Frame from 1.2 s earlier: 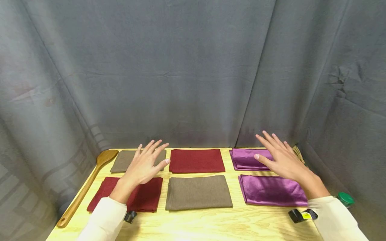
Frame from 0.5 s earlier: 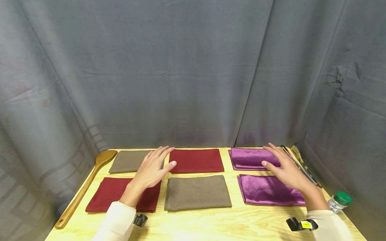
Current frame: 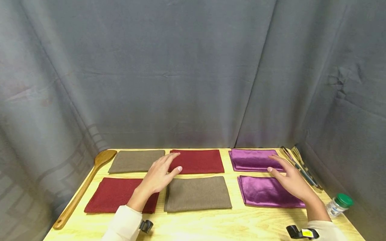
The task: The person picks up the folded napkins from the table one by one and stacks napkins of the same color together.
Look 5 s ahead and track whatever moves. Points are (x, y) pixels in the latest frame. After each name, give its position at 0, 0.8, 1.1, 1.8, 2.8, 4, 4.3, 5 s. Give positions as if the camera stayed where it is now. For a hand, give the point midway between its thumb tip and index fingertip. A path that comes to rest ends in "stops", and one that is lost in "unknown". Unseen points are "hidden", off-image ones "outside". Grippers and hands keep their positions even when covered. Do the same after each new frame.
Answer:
left hand: (182, 162) (203, 172) (213, 174) (230, 177) (243, 184) (247, 187) stops
right hand: (273, 163) (283, 172) (287, 172) (297, 176) (300, 180) (302, 184) stops

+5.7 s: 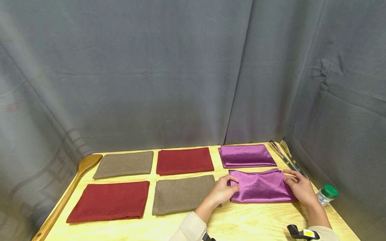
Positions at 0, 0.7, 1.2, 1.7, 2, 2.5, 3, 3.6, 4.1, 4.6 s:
purple satin napkin: (262, 186) (262, 187) (262, 187) (261, 188) (262, 188) (261, 188) (261, 188) (260, 184) (255, 175) (252, 168)
left hand: (243, 188) (244, 191) (239, 187) (238, 186) (237, 185) (235, 181) (239, 189) (234, 181) (230, 172) (228, 166)
right hand: (288, 176) (288, 177) (290, 177) (286, 180) (286, 179) (287, 179) (286, 179) (288, 178) (284, 170) (279, 162)

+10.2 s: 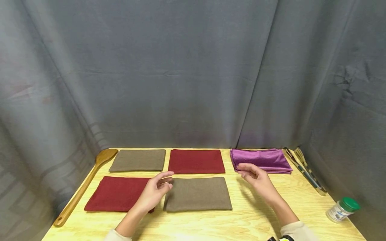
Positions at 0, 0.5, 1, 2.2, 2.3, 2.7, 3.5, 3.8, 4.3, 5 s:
left hand: (174, 181) (170, 184) (171, 187) (176, 192) (177, 193) (178, 194) (180, 198) (179, 198) (176, 190) (171, 186)
right hand: (243, 171) (235, 180) (232, 185) (228, 190) (228, 190) (227, 192) (225, 195) (225, 194) (226, 193) (224, 188)

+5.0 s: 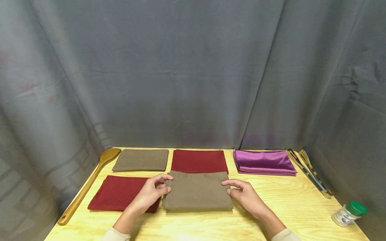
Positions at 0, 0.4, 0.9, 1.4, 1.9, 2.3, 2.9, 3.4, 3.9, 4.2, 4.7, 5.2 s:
gray-brown napkin: (198, 191) (191, 183) (182, 173) (173, 166) (164, 163) (158, 161) (148, 158) (142, 158) stops
left hand: (174, 186) (166, 179) (157, 169) (149, 161) (141, 159) (137, 157) (127, 154) (121, 154) (119, 151) (119, 150) (119, 155) (116, 156)
right hand: (227, 189) (221, 182) (211, 171) (201, 165) (190, 161) (185, 159) (173, 156) (166, 155) (164, 155) (165, 155) (166, 156) (170, 154)

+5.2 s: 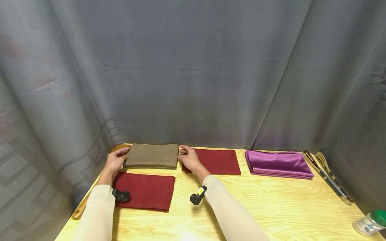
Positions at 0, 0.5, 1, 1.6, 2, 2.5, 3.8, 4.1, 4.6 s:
left hand: (127, 154) (117, 163) (115, 177) (116, 179) (117, 180) (116, 183) (124, 183) (127, 181) (128, 184)
right hand: (181, 153) (190, 156) (189, 178) (183, 187) (181, 191) (178, 196) (176, 197) stops

